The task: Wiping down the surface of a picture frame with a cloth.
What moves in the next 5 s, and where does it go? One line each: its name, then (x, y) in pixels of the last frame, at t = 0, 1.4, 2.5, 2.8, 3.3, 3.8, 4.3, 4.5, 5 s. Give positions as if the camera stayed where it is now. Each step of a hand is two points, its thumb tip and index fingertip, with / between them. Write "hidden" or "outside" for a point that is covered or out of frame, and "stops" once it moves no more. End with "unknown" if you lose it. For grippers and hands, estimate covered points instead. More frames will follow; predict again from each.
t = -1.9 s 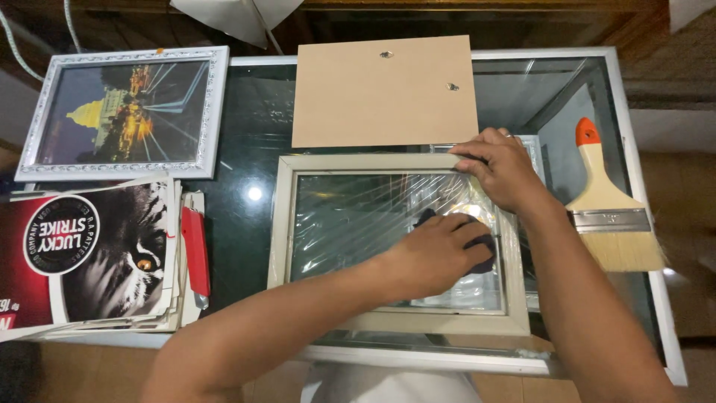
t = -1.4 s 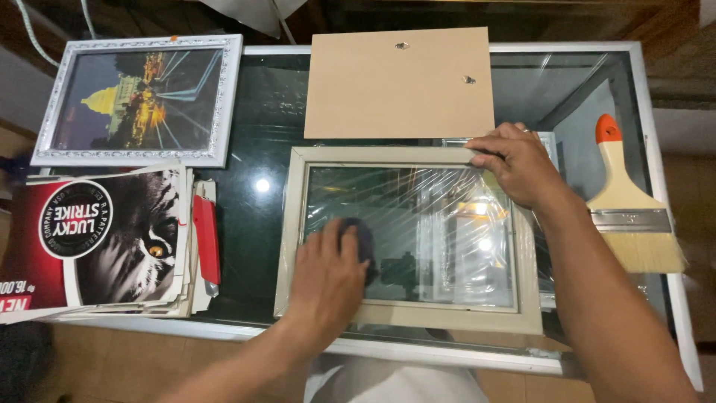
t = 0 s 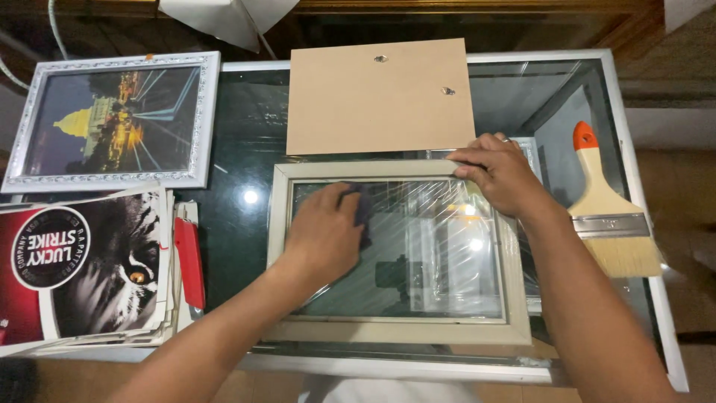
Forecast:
dark blue cloth: (360, 208) (399, 268) (414, 199) (323, 213) (455, 195) (326, 274) (361, 241) (387, 210) (428, 217)
left hand: (360, 230)/(356, 197) (402, 272)/(404, 246) (301, 163)/(299, 156) stops
right hand: (456, 174)/(449, 159) (457, 174)/(452, 155) (413, 222)/(425, 182) (333, 233)/(323, 192) (447, 220)/(470, 180) (321, 299)/(326, 260) (364, 265)/(370, 220) (384, 218)/(385, 192) (400, 263)/(424, 221)

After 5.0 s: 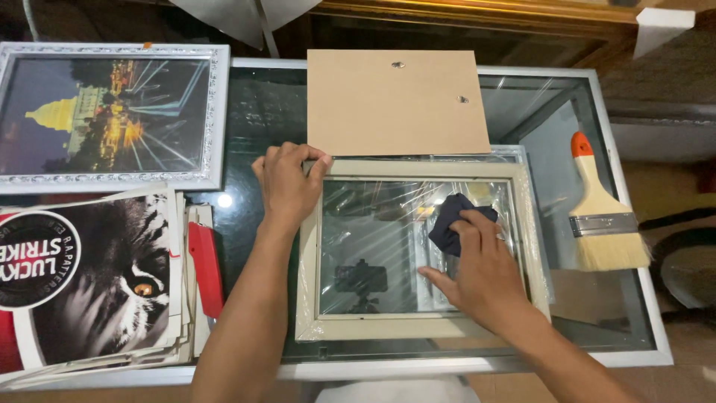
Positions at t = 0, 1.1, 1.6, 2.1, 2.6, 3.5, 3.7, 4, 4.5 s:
dark blue cloth: (456, 221) (439, 217) (421, 207) (422, 195) (361, 200) (489, 243) (359, 229) (429, 216) (345, 215)
right hand: (428, 266)/(455, 224) (440, 235)/(448, 205) (419, 223)/(422, 201) (429, 206)/(424, 189) (367, 212)/(361, 186) (493, 257)/(497, 232) (359, 243)/(363, 222) (432, 228)/(438, 212) (351, 222)/(337, 214)

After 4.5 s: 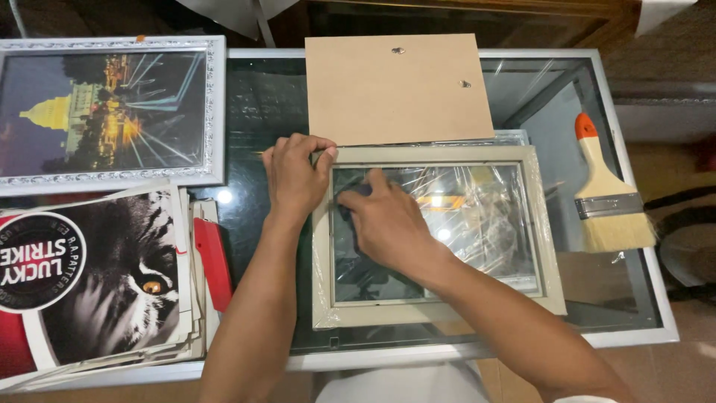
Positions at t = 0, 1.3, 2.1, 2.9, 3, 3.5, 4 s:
dark blue cloth: (352, 204) (497, 182) (423, 267) (441, 265) (498, 254) (402, 225) (459, 189)
right hand: (358, 210)/(344, 203) (479, 203)/(495, 179) (441, 292)/(410, 261) (437, 291)/(427, 257) (490, 280)/(488, 248) (397, 248)/(398, 204) (456, 212)/(449, 181)

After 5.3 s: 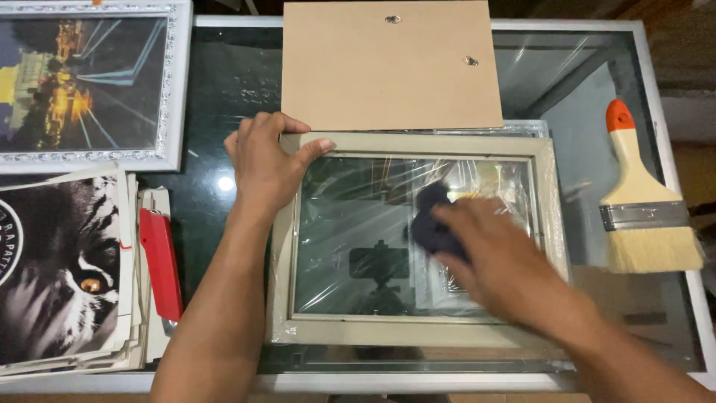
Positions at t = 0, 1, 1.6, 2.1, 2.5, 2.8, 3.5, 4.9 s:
dark blue cloth: (435, 224) (449, 174) (514, 192) (429, 225) (372, 242) (463, 187) (450, 161) (431, 252)
left hand: (332, 146)/(307, 137) (329, 150)/(303, 140) (322, 143)/(307, 128) (323, 142)/(307, 132) (321, 144)/(305, 133) (324, 143)/(306, 133) (323, 139)/(307, 132) (316, 142)/(305, 132)
right hand: (443, 261)/(437, 209) (458, 190)/(459, 152) (520, 202)/(521, 163) (439, 245)/(428, 212) (389, 277)/(373, 232) (467, 204)/(468, 170) (448, 189)/(463, 152) (460, 287)/(427, 240)

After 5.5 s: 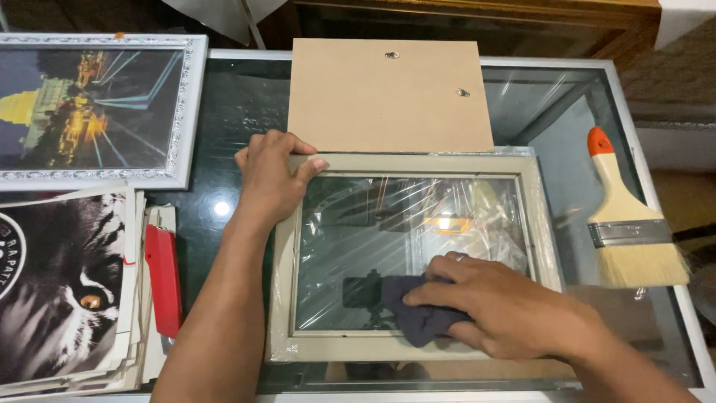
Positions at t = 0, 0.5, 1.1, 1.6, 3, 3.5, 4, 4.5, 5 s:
dark blue cloth: (418, 309) (401, 294) (411, 306) (426, 308) (464, 193) (464, 202) (429, 234) (405, 285) (391, 310)
right hand: (456, 333)/(415, 300) (435, 322)/(394, 285) (450, 328)/(407, 298) (465, 336)/(428, 306) (472, 215)/(482, 176) (483, 227)/(467, 190) (454, 258)/(424, 223) (440, 306)/(400, 274) (439, 336)/(385, 304)

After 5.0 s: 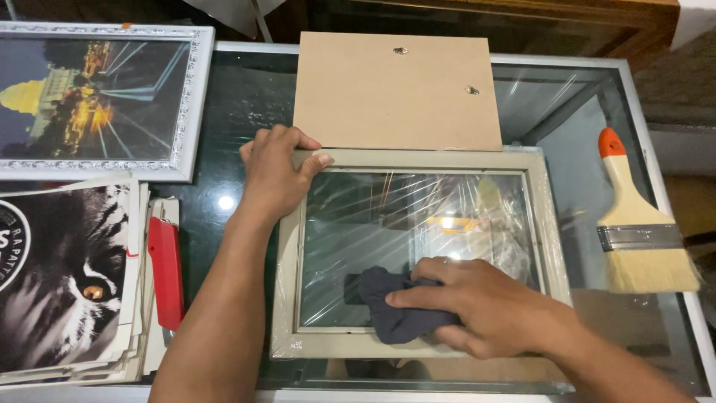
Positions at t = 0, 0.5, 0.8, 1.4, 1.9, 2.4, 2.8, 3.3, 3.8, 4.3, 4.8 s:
dark blue cloth: (397, 307) (402, 286) (477, 195) (409, 271) (393, 301) (422, 236) (449, 240) (419, 231) (355, 208) (345, 197) (373, 182)
cream picture frame in plastic wrap: (421, 250) (421, 250) (422, 250) (420, 248) (421, 248) (420, 247) (417, 240) (415, 242) (411, 228) (411, 230) (413, 235)
left hand: (325, 160)/(315, 154) (325, 161)/(315, 156) (325, 160)/(316, 153) (327, 160)/(315, 153) (326, 161)/(315, 153) (322, 160)/(318, 141) (420, 269)/(456, 234) (398, 266)/(409, 228) (334, 242)/(333, 207) (327, 229)/(322, 196) (358, 213)/(349, 181)
right hand: (445, 334)/(391, 300) (448, 314)/(402, 276) (500, 218)/(483, 180) (452, 293)/(413, 264) (439, 330)/(391, 290) (436, 276)/(424, 210) (499, 176)/(489, 147) (502, 166)/(484, 147) stops

